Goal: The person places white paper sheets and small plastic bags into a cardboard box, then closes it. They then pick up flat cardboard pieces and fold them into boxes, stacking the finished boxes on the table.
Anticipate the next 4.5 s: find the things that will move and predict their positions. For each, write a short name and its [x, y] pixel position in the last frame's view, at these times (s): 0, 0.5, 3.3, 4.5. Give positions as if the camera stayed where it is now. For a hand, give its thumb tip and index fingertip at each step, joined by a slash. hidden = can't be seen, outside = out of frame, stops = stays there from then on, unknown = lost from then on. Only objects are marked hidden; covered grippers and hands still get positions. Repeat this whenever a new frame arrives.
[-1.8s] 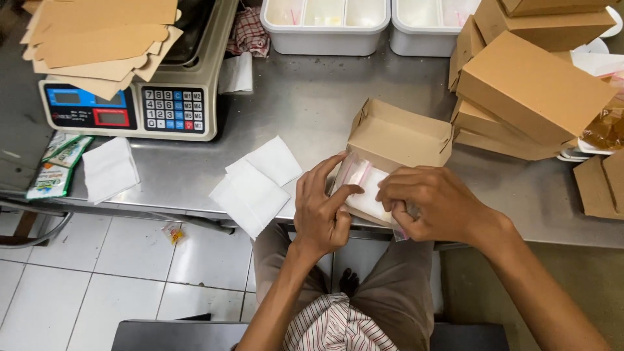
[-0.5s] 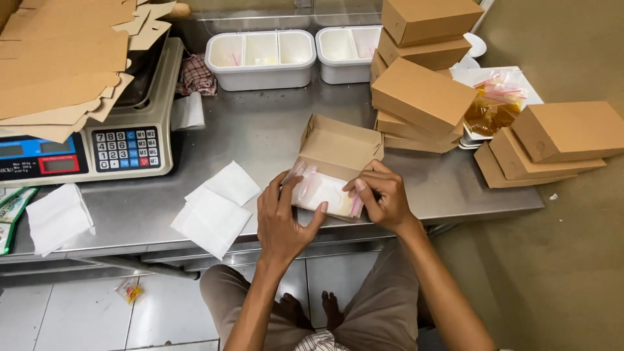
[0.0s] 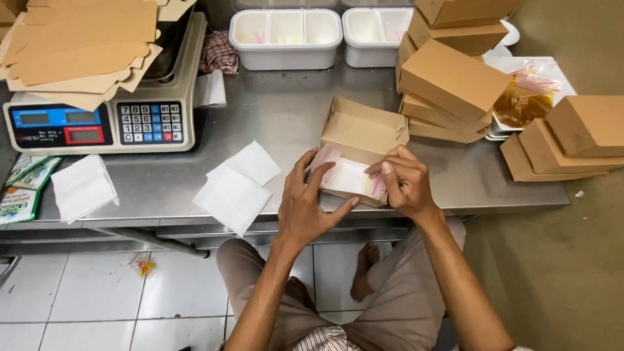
brown cardboard food box: [359, 153] [364, 151] [369, 136] [362, 136]
left hand: [358, 200]/[334, 164] [359, 198]/[338, 164] [351, 195]/[331, 161] [348, 191]/[334, 165]
right hand: [384, 162]/[368, 177] [395, 163]/[370, 170] [604, 58]/[588, 56] [510, 113]/[505, 100]

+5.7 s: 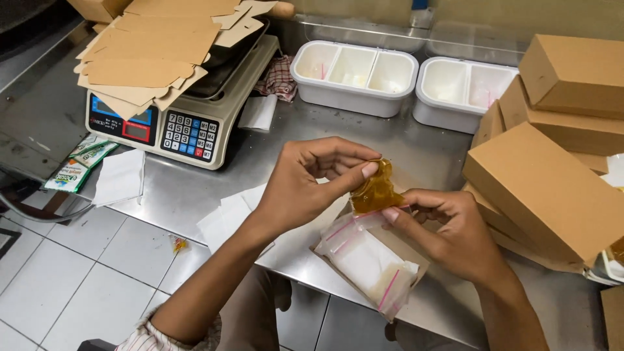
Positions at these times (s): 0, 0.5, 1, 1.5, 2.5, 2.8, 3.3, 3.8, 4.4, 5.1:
brown cardboard food box: [375, 253] [375, 253] [375, 253] [387, 238] [367, 243] [372, 235] [356, 242] [358, 234] [343, 237] [335, 239]
clear zip bags with white paper: [369, 263] [369, 263] [369, 263] [371, 264] [351, 256] [357, 254] [356, 260] [359, 242] [357, 277] hidden
small bag of amber sauce: [373, 190] [393, 221] [379, 235] [385, 245] [345, 256] [346, 254] [343, 255] [346, 239] hidden hidden
left hand: [374, 168]/[378, 152] [359, 206]/[373, 200] [355, 219]/[361, 222] [357, 273]/[350, 229] [337, 316]/[317, 207] [343, 308]/[312, 208] [340, 322]/[291, 207] [342, 295]/[287, 194] [339, 298]/[327, 225] [331, 308]/[324, 219]
right hand: [386, 213]/[383, 218] [414, 200]/[409, 219] [408, 226]/[422, 248] [394, 231]/[383, 231] [484, 297]/[489, 281] [431, 271]/[486, 244] [391, 293]/[403, 283] [389, 294]/[405, 286] [361, 294]/[387, 247] [359, 305]/[380, 251]

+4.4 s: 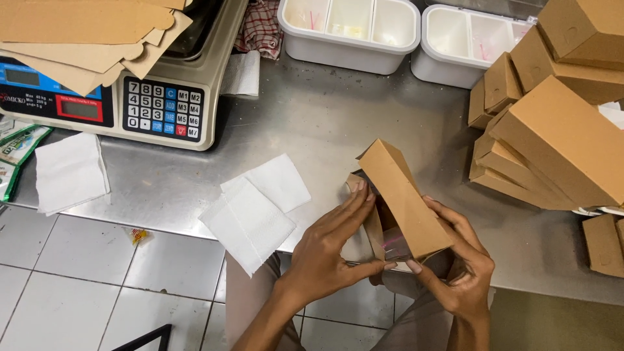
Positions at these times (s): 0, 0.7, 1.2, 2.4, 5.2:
brown cardboard food box: [398, 207] [397, 211] [393, 211] [432, 219] [580, 135]
left hand: [390, 267]/[370, 196] [393, 280]/[371, 191] [390, 263]/[372, 197] [408, 274]/[411, 200] [490, 162]/[514, 97]
right hand: [410, 258]/[429, 209] [415, 271]/[426, 214] [407, 273]/[422, 218] [473, 293]/[460, 284] [395, 293]/[378, 291]

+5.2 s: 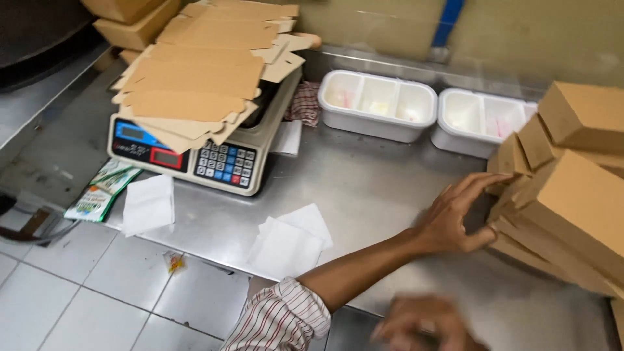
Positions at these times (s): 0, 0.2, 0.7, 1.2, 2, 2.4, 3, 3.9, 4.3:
flat cardboard box blank: [200, 68] [200, 68] [200, 68] [200, 68] [200, 68] [200, 68] [200, 68] [208, 54] [174, 23]
left hand: [491, 232]/[508, 177] [428, 180]/[425, 139] [384, 131]/[387, 160] [406, 137]/[399, 165] [404, 141]/[406, 164] [404, 139]/[404, 159] [415, 117]/[411, 137] [240, 54]/[229, 77] outside
right hand: [392, 341]/[379, 338] [413, 180]/[414, 213] [411, 162]/[416, 180] [406, 167]/[411, 185] [408, 166]/[410, 182] [406, 165]/[407, 181] [402, 156]/[405, 180] [399, 161]/[412, 184] [400, 160]/[416, 184]

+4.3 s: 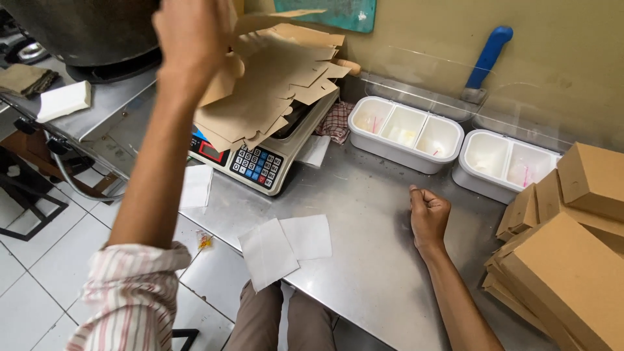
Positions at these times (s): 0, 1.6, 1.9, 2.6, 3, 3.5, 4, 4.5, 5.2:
flat cardboard box blank: [239, 44] [360, 239] [360, 239] [361, 238] [359, 237] [364, 232] [360, 231] [358, 231] [354, 237]
white paper sheet: [268, 253] [268, 253] [268, 253] [273, 235] [279, 222] stops
right hand: [413, 188]/[424, 213] [421, 213]/[434, 224] [419, 196]/[437, 213] [445, 184]/[418, 195] [448, 188]/[440, 214] [453, 186]/[440, 206] [454, 184]/[442, 202] [453, 182]/[439, 196] [412, 231]/[409, 222]

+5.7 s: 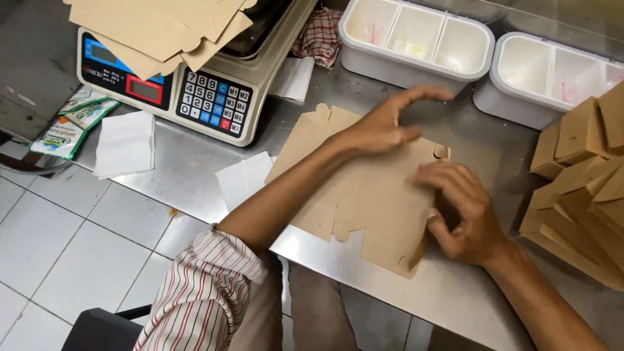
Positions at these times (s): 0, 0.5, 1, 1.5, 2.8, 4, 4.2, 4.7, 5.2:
flat cardboard box blank: [361, 185] [393, 169] [383, 169] [374, 169] [362, 166] stops
left hand: [416, 133]/[452, 97] [427, 136]/[453, 123] [442, 198]/[458, 149] [408, 235]/[433, 130] [399, 201]/[425, 125] [404, 206]/[423, 125] stops
right hand: [430, 209]/[412, 179] [420, 180]/[438, 211] [471, 168]/[475, 138] [451, 173]/[448, 147] [389, 226]/[422, 159] [442, 184]/[442, 148] [451, 176]/[448, 149] [410, 201]/[424, 157] [381, 233]/[398, 173]

